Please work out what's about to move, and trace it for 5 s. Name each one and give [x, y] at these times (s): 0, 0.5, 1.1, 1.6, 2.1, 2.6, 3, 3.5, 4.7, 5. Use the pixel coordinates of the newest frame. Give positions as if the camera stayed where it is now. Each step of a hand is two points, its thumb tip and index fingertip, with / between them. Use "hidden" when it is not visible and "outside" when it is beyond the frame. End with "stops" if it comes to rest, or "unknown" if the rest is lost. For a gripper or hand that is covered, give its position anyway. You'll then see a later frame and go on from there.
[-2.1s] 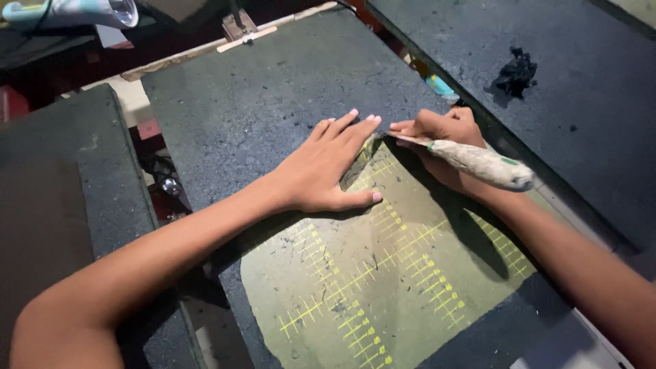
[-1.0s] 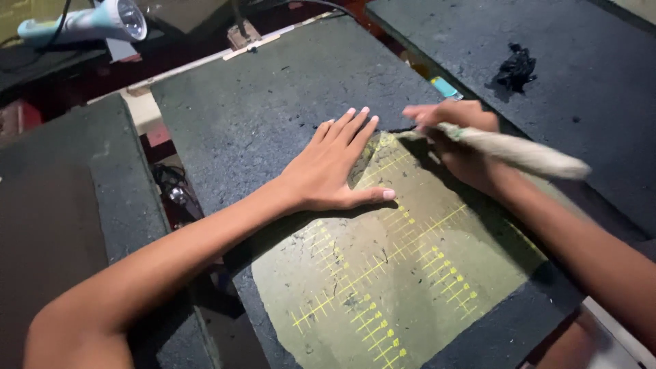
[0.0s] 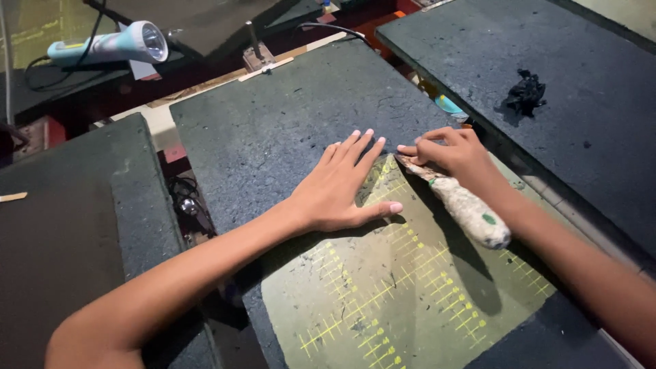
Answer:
putty knife with worn white and green handle: [456, 199] [455, 189] [459, 175] [483, 137] [492, 160] [468, 139] [530, 94] [530, 87] [532, 96] [534, 97]
left hand: [399, 213]/[382, 142] [398, 208]/[381, 141] [398, 208]/[381, 142] [396, 202]/[378, 142] [391, 197]/[378, 139] [393, 200]/[391, 165] [405, 166]/[402, 146] [415, 149]/[405, 145] [422, 153]/[420, 152] [412, 146]/[412, 137]
right hand: [418, 174]/[431, 157] [412, 173]/[424, 162] [411, 158]/[422, 157] [411, 148]/[419, 147] [426, 157]/[428, 161] [414, 151]/[420, 148] [451, 105]/[455, 116] [477, 103]/[473, 119] [495, 89]/[507, 111] [494, 85]/[508, 112]

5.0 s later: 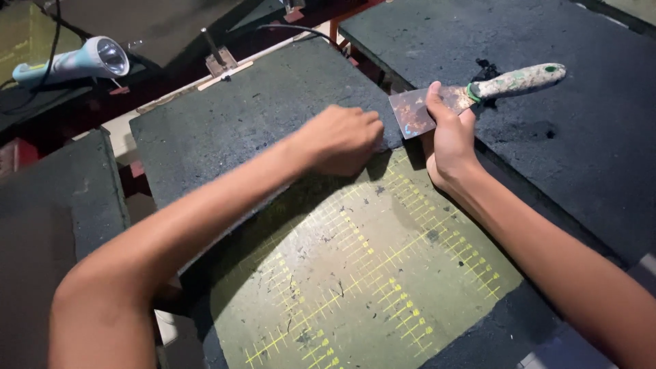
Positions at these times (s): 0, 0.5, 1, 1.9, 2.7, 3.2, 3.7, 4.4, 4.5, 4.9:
putty knife with worn white and green handle: [482, 91] [479, 88] [441, 89] [366, 179] [350, 269] [347, 252] [429, 159] [375, 206] [380, 200] [397, 175]
left hand: [367, 148]/[366, 138] [365, 37]/[362, 13] [385, 63]/[395, 38] [494, 70]/[474, 78] [496, 73]/[487, 78] [486, 116]/[531, 73] [302, 158]/[302, 147] [280, 202]/[280, 197] [280, 201]/[282, 196] [279, 200]/[283, 190]
right hand: [434, 83]/[463, 106] [430, 83]/[439, 100] [388, 112]/[398, 131] [359, 210]/[359, 191] [379, 229]/[348, 217] [370, 218]/[351, 209] [365, 161]/[357, 159] [330, 183]/[323, 182] [338, 183]/[321, 175] [356, 173]/[333, 171]

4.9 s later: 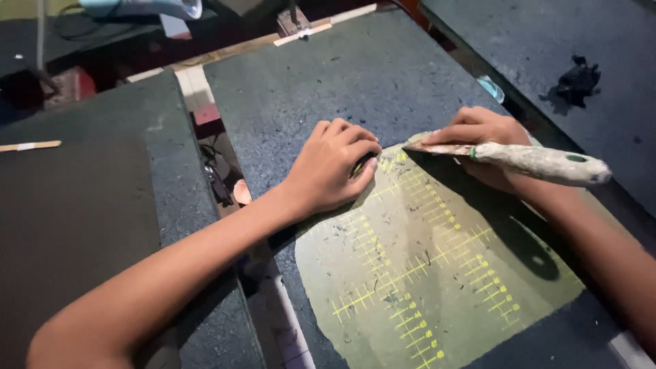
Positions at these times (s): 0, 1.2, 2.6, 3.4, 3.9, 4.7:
putty knife with worn white and green handle: [499, 156] [521, 130] [509, 142] [485, 165] [501, 134] [496, 160]
right hand: [450, 149]/[427, 144] [447, 139]/[435, 133] [443, 143]/[431, 138] [452, 155]/[436, 144] [443, 135]/[436, 136] [447, 150]/[435, 144]

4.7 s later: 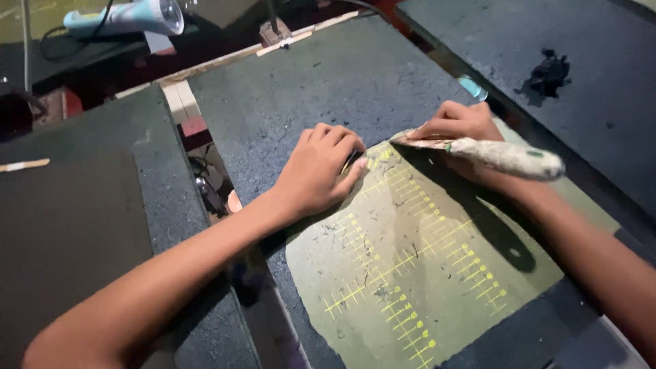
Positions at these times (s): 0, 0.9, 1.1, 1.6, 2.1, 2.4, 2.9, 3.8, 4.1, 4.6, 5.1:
putty knife with worn white and green handle: [474, 151] [443, 211] [420, 217] [410, 204] [405, 212] [412, 201] [398, 216] [404, 205] [394, 213] [403, 205] [402, 206]
left hand: [363, 163]/[360, 149] [315, 126]/[314, 114] [311, 162]/[322, 133] [313, 182]/[328, 141] [314, 184]/[331, 145] [314, 183]/[331, 143] stops
right hand: [428, 144]/[416, 139] [388, 188]/[367, 174] [368, 195]/[341, 193] [359, 189]/[340, 182] [352, 188]/[343, 179] [362, 187]/[342, 179] [347, 193]/[342, 182] [360, 178]/[345, 173] [348, 179]/[345, 176] [352, 183]/[342, 172] [358, 183]/[337, 178]

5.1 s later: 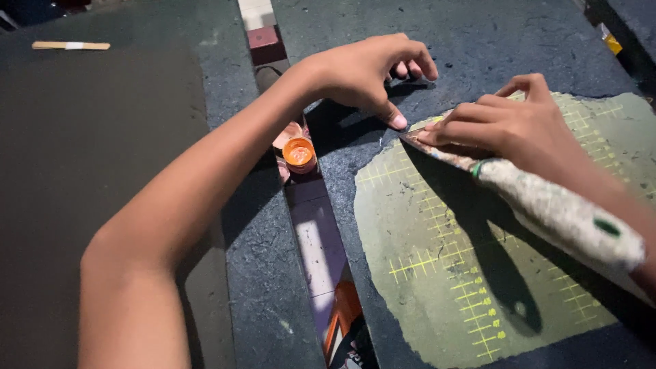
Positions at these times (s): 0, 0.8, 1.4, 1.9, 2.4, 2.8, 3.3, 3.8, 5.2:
putty knife with worn white and green handle: [502, 178] [495, 180] [483, 187] [482, 178] [484, 177] [502, 167] [502, 174] [488, 177] outside
left hand: [399, 129]/[430, 79] [400, 127]/[428, 78] [401, 127]/[430, 79] [400, 128]/[430, 79] [401, 128]/[430, 80] [401, 127]/[429, 80] [401, 126]/[429, 81] [401, 128]/[430, 81] [417, 111]/[439, 82]
right hand: [451, 141]/[429, 130] [424, 140]/[425, 139] [422, 141]/[414, 138] [421, 138]/[423, 141] [426, 150]/[420, 146] [434, 160]/[424, 152] [437, 153]/[418, 145] [426, 147]/[420, 143] outside

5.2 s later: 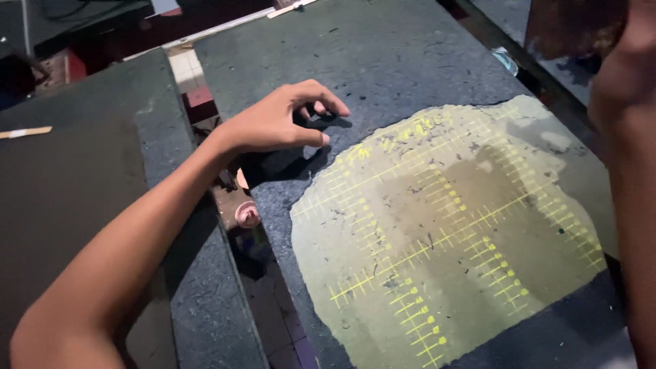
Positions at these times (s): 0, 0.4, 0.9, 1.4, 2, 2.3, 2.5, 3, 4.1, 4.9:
putty knife with worn white and green handle: [574, 31] [571, 99] [471, 167] [446, 190] [437, 190] [437, 191] [432, 194] [443, 177] [442, 167] [436, 167]
left hand: [329, 145]/[346, 117] [354, 153]/[351, 125] [346, 147]/[352, 125] [345, 148]/[352, 129] [354, 161]/[356, 131] [354, 163]/[357, 130] [357, 179]/[355, 121] [375, 166]/[366, 145] [368, 141]/[347, 150] [362, 133]/[344, 149]
right hand: [617, 11]/[568, 15] [498, 38]/[494, 38] [443, 140]/[394, 122] [420, 156]/[387, 138] [436, 145]/[384, 135] [452, 149]/[385, 134] [430, 169]/[388, 135] [440, 150]/[384, 136] [411, 148]/[384, 133] [403, 150]/[381, 133]

